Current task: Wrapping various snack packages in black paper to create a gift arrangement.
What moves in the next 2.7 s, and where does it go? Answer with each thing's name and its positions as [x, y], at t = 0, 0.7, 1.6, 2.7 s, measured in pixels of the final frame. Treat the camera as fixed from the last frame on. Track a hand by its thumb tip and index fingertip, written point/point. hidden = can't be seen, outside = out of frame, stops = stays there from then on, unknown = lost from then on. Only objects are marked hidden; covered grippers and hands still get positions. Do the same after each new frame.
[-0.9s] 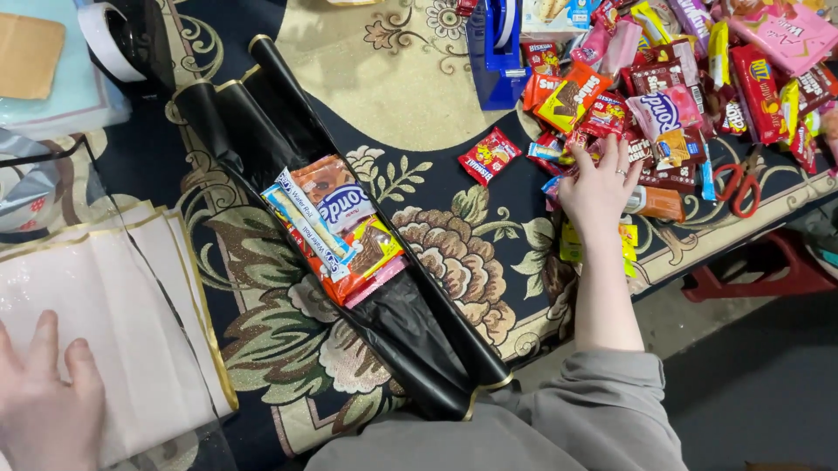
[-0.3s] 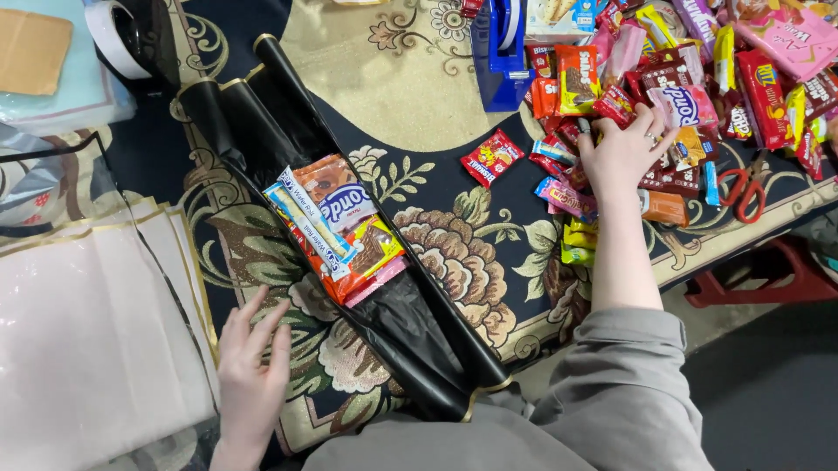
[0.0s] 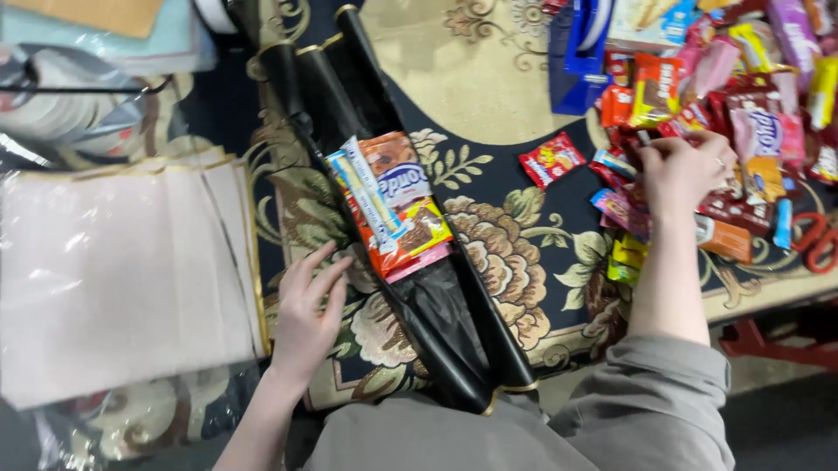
small brown and pink snack bar: [647, 140] [420, 201] [400, 204] [417, 200]
left hand: [340, 279]/[349, 259] [402, 263]/[393, 234] [395, 226]/[396, 211] [406, 234]/[397, 216]
right hand: [643, 146]/[653, 140] [444, 199]/[437, 189] [419, 205]/[412, 195] [443, 194]/[445, 192]

